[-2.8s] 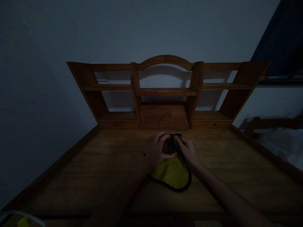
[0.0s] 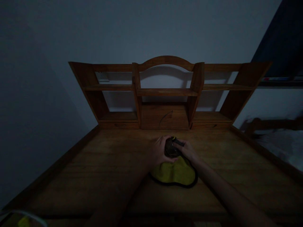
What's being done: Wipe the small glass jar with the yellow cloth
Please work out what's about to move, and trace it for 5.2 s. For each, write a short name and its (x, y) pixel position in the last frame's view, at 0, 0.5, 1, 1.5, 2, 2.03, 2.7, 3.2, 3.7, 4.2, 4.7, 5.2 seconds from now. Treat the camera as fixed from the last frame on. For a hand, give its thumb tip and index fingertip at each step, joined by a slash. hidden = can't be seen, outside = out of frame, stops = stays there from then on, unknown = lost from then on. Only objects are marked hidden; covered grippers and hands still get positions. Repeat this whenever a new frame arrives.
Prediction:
small glass jar: (172, 148) (172, 147) (172, 148) (172, 147) (170, 144) (170, 144) (172, 147) (172, 146) (169, 142) stops
yellow cloth with black trim: (175, 169) (175, 168) (175, 168) (175, 168) (172, 165) (172, 164) (172, 167) (174, 168) (171, 166) (169, 165) (170, 162) (170, 161)
left hand: (177, 160)/(172, 137) (177, 158)/(171, 136) (177, 158)/(173, 137) (177, 157)/(171, 137) (176, 154)/(167, 133) (176, 154)/(167, 132) (177, 155)/(173, 136) (176, 155)/(170, 134) (175, 151)/(166, 133) (176, 150)/(164, 131) (176, 150)/(165, 131) (175, 151)/(166, 133)
right hand: (172, 144)/(172, 143) (174, 146)/(171, 139) (173, 144)/(172, 145) (174, 141)/(174, 146) (175, 140)/(172, 141) (174, 140)/(171, 141) (174, 142)/(170, 141) (176, 138)/(175, 145) (174, 142)/(171, 140) (176, 138)/(171, 138) (178, 136)/(171, 137) (177, 139)/(173, 136)

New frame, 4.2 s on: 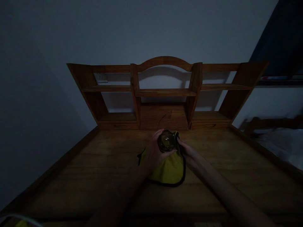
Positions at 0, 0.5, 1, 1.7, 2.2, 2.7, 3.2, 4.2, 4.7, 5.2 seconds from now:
small glass jar: (167, 142) (168, 142) (167, 143) (169, 144) (170, 144) (171, 144) (170, 145) (172, 146) (171, 146) (168, 143)
yellow cloth with black trim: (168, 165) (169, 163) (168, 162) (168, 161) (168, 161) (166, 159) (168, 160) (169, 163) stops
left hand: (174, 150)/(162, 132) (175, 150)/(164, 131) (174, 152)/(165, 133) (173, 153)/(167, 134) (173, 153)/(168, 134) (172, 151)/(168, 134) (174, 153)/(168, 134) (174, 155)/(171, 136) (174, 155)/(169, 134) (173, 152)/(165, 131)

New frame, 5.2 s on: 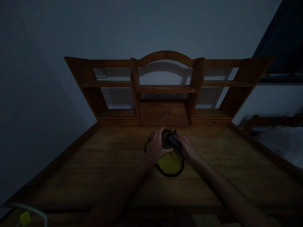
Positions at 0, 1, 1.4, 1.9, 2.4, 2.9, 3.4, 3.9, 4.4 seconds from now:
left hand: (173, 148)/(165, 127) (173, 145)/(163, 126) (174, 146)/(164, 126) (172, 145)/(163, 126) (173, 144)/(160, 125) (171, 143)/(163, 125) (172, 145)/(165, 127) (175, 152)/(173, 132) (176, 151)/(171, 132)

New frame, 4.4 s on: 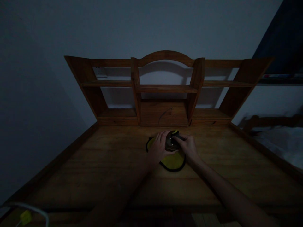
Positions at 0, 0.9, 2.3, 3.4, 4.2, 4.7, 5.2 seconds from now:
yellow cloth with black trim: (170, 157) (167, 156) (169, 156) (170, 157) (170, 156) (172, 163) (171, 164)
left hand: (176, 151)/(171, 132) (173, 149)/(169, 132) (174, 148)/(165, 130) (175, 150)/(169, 131) (173, 148)/(165, 130) (175, 152)/(165, 131) (175, 155)/(165, 132)
right hand: (174, 137)/(173, 137) (173, 139)/(170, 134) (175, 137)/(171, 137) (175, 138)/(172, 137) (175, 135)/(172, 134) (176, 137)/(173, 138) (179, 141)/(175, 138)

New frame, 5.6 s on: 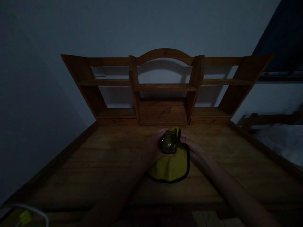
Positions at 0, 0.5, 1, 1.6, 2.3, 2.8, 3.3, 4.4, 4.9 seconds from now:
left hand: (175, 153)/(166, 132) (172, 149)/(164, 129) (173, 148)/(165, 128) stops
right hand: (178, 140)/(173, 136) (175, 135)/(172, 134) (174, 134)/(172, 134) (173, 134)/(172, 134) (173, 134)/(171, 134) (173, 134)/(170, 138) (173, 136)/(174, 142) (173, 133)/(169, 137) (174, 134)/(172, 136)

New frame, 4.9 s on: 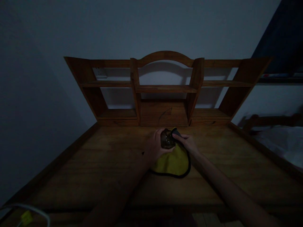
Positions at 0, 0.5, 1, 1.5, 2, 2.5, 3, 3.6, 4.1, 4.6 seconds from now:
yellow cloth with black trim: (172, 160) (170, 160) (171, 161) (172, 159) (168, 158) (174, 154) (168, 154) (172, 156) (169, 158) (169, 157)
left hand: (174, 147)/(165, 129) (173, 151)/(168, 132) (175, 153)/(171, 133) (173, 147)/(165, 129) (170, 145)/(171, 133) (175, 149)/(174, 131) (173, 146)/(175, 133) (175, 149)/(171, 131) (174, 148)/(167, 130) (175, 148)/(166, 129)
right hand: (174, 135)/(173, 137) (172, 139)/(169, 138) (171, 141)/(173, 140) (174, 135)/(171, 136) (173, 140)/(171, 137) (176, 137)/(175, 133) (172, 138)/(171, 137) (176, 138)/(173, 139) (176, 133)/(170, 134) (178, 136)/(172, 137)

